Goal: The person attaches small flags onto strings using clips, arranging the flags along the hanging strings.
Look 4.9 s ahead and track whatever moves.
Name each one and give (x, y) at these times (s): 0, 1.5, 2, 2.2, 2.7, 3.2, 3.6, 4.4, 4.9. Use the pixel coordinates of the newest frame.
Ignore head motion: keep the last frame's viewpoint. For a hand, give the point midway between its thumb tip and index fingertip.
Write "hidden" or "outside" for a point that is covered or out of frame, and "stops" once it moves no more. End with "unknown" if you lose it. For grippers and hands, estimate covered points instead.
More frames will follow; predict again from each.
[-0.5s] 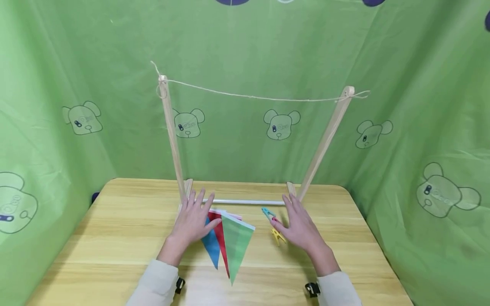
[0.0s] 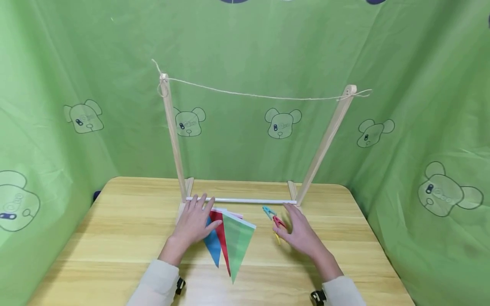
left hand: (231, 208) (239, 211) (240, 212) (241, 213) (239, 214) (239, 216) stops
right hand: (291, 213) (289, 235) (289, 239) stops

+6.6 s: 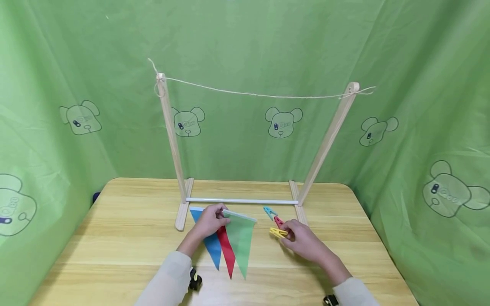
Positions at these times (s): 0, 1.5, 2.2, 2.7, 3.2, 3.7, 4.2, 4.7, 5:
green triangular flag: (240, 236) (236, 229) (237, 224) (237, 214) (242, 205) (248, 197) (254, 189) (257, 182) (263, 178)
yellow clothespin: (278, 232) (281, 222) (284, 213) (285, 207) (287, 202) (292, 191) (297, 180) (301, 172) (304, 170)
left hand: (242, 216) (242, 211) (245, 206) (246, 198) (249, 190) (255, 182) (260, 174) (262, 166) (267, 162)
right hand: (292, 233) (294, 224) (298, 215) (299, 209) (302, 202) (306, 192) (312, 181) (316, 175) (321, 172)

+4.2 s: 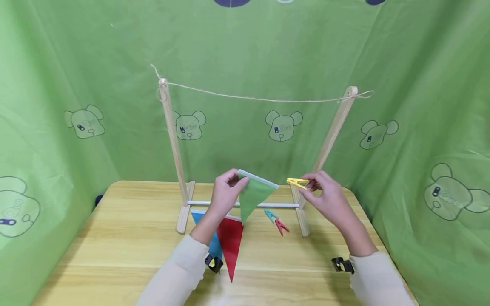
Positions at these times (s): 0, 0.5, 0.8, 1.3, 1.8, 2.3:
green triangular flag: (254, 192) (257, 185) (263, 180) (270, 173) (275, 165) (282, 157)
yellow clothespin: (297, 183) (301, 175) (304, 173) (312, 159) (321, 143) (327, 132)
left hand: (260, 177) (263, 169) (267, 165) (273, 155) (277, 147) (283, 139)
right hand: (313, 184) (316, 178) (321, 175) (329, 161) (338, 146) (344, 135)

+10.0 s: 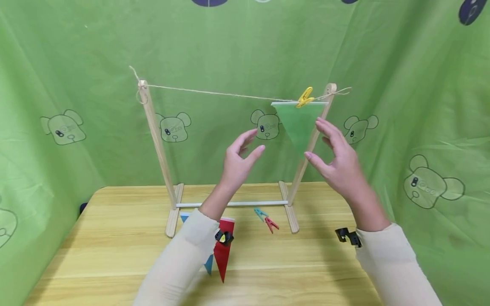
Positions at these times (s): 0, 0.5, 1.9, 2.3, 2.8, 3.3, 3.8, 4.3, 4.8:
left hand: (272, 137) (263, 153) (241, 198) (235, 204) (229, 212) (222, 213) (220, 216) stops
right hand: (321, 139) (313, 158) (289, 203) (287, 210) (285, 219) (284, 223) (282, 227) stops

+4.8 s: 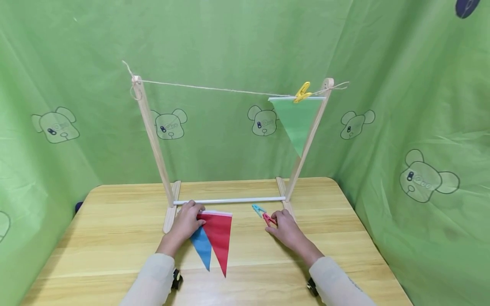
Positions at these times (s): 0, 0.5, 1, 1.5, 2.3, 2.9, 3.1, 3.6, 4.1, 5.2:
red triangular flag: (219, 235) (219, 235) (219, 235) (219, 234) (220, 235) (222, 233) (224, 232) (223, 230) (226, 227) (226, 216)
red clothespin: (269, 220) (269, 220) (269, 220) (269, 220) (270, 220) (270, 218) (270, 217) (270, 216) (271, 211) (273, 202)
left hand: (218, 215) (218, 216) (218, 217) (218, 218) (219, 219) (223, 215) (223, 214) (224, 212) (225, 209) (226, 200)
right hand: (281, 223) (281, 224) (281, 224) (281, 224) (282, 223) (282, 221) (282, 220) (282, 219) (283, 212) (284, 204)

